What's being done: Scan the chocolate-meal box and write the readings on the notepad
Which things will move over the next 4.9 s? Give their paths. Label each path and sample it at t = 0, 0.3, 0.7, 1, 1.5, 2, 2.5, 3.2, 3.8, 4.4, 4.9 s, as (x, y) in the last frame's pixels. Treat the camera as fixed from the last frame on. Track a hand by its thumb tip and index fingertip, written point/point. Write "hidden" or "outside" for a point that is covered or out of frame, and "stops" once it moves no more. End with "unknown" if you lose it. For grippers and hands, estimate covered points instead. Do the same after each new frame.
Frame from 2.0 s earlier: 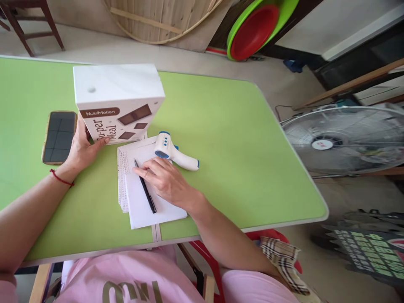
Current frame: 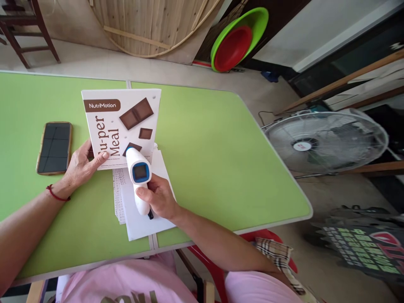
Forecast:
white chocolate-meal box: (121, 128) (121, 128) (122, 128) (122, 128) (122, 127) (120, 125) (115, 119) (128, 122) stops
white and blue infrared thermometer: (139, 175) (138, 175) (141, 173) (141, 174) (140, 173) (147, 172) (162, 156) (165, 164) stops
black pen: (150, 212) (150, 212) (150, 212) (150, 212) (150, 212) (150, 212) (150, 212) (142, 177) (166, 194) (161, 198) (160, 199)
left hand: (110, 152)/(103, 149) (110, 152)/(104, 149) (111, 153)/(105, 149) (112, 154)/(106, 147) (112, 153)/(105, 148) (110, 152)/(103, 143) (102, 148)/(96, 133) (122, 170)/(78, 121) (129, 179)/(89, 127) stops
right hand: (133, 189)/(139, 190) (133, 190)/(137, 190) (136, 188)/(137, 190) (136, 188)/(136, 189) (136, 188)/(135, 186) (144, 190)/(143, 186) (161, 168)/(167, 167) (145, 182)/(133, 172) (148, 182)/(137, 181) (134, 191)/(136, 194) (133, 192)/(134, 195)

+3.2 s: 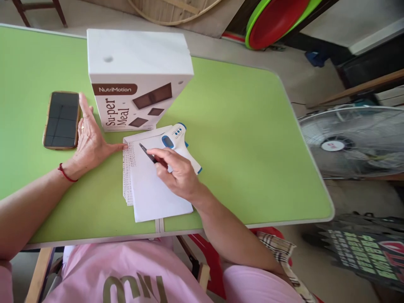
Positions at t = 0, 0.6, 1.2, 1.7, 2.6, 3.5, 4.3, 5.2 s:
black pen: (155, 158) (182, 178) (173, 182) (171, 183) (172, 182) (174, 182) (177, 180) (177, 179)
left hand: (131, 150)/(85, 90) (137, 161)/(97, 99) (138, 162)/(102, 99) (136, 163)/(101, 98) (138, 163)/(103, 99) (140, 159)/(101, 100) (130, 163)/(97, 101) (129, 161)/(100, 100)
right hand: (156, 164)/(143, 153) (161, 164)/(148, 163) (142, 173)/(144, 176) (141, 174)/(143, 177) (142, 174)/(144, 176) (144, 173)/(147, 175) stops

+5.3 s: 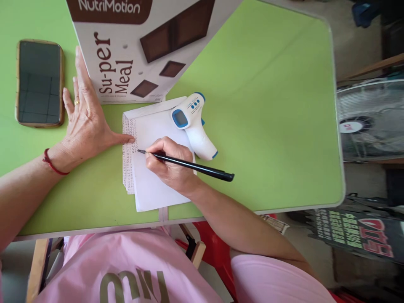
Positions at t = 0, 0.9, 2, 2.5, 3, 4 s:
white chocolate-meal box: (148, 42) (148, 42) (126, 8) (136, 37) (132, 41) (123, 46)
black pen: (186, 164) (184, 149) (141, 166) (144, 167) (141, 165) (135, 173)
white paper notepad: (158, 156) (158, 156) (148, 177) (144, 186) (149, 177) (140, 176)
left hand: (128, 143)/(83, 53) (131, 139)/(84, 48) (116, 105)/(78, 33) (109, 103)/(96, 50) (106, 116)/(104, 80) (135, 275)/(146, 256)
right hand: (146, 154)/(150, 158) (146, 145)/(151, 147) (132, 159)/(127, 146) (122, 162)/(120, 145) (147, 141)/(139, 143) (133, 192)/(129, 161)

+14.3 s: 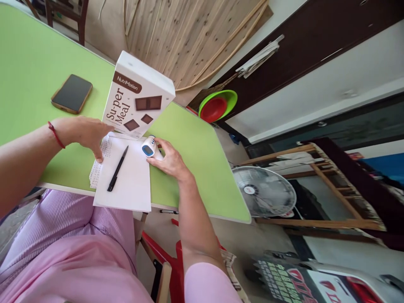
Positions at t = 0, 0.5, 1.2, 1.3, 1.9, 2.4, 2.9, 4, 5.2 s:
white chocolate-meal box: (137, 97) (137, 97) (137, 97) (137, 97) (137, 97) (141, 96) (141, 99) (143, 109) (145, 84)
white and blue infrared thermometer: (153, 149) (156, 150) (162, 147) (162, 147) (160, 145) (164, 148) (174, 160) (145, 164) (185, 143)
left hand: (100, 161)/(111, 135) (104, 164)/(113, 143) (114, 164)/(124, 140) (113, 164)/(123, 139) (113, 135)/(103, 120) (127, 122)/(120, 95) (129, 127)/(135, 115) (129, 139)/(135, 125) (128, 123)/(125, 96)
right hand: (147, 159)/(150, 139) (154, 160)/(155, 142) (163, 157)/(161, 141) (164, 157)/(161, 141) (159, 151)/(154, 139) (164, 159)/(165, 147) (161, 173)/(154, 156) (134, 168)/(131, 164) (164, 154)/(173, 145)

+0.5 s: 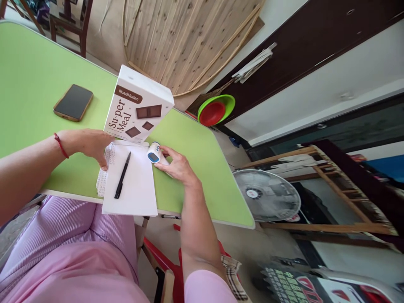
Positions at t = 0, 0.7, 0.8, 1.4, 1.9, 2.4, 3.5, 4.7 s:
white chocolate-meal box: (137, 107) (137, 107) (137, 107) (137, 107) (142, 105) (142, 108) (144, 118) (146, 94)
white and blue infrared thermometer: (157, 155) (164, 153) (163, 152) (161, 150) (165, 153) (176, 166) (147, 170) (187, 148)
left hand: (107, 170)/(115, 150) (116, 170)/(125, 146) (116, 170)/(125, 145) (115, 142)/(106, 127) (128, 129)/(121, 103) (131, 135)/(136, 123) (130, 146)/(136, 133) (130, 131)/(126, 105)
right hand: (156, 165)/(157, 148) (165, 163)/(162, 147) (165, 163)/(162, 147) (161, 157)/(156, 145) (166, 165)/(166, 152) (162, 180)/(155, 162) (136, 174)/(133, 170) (165, 160)/(174, 151)

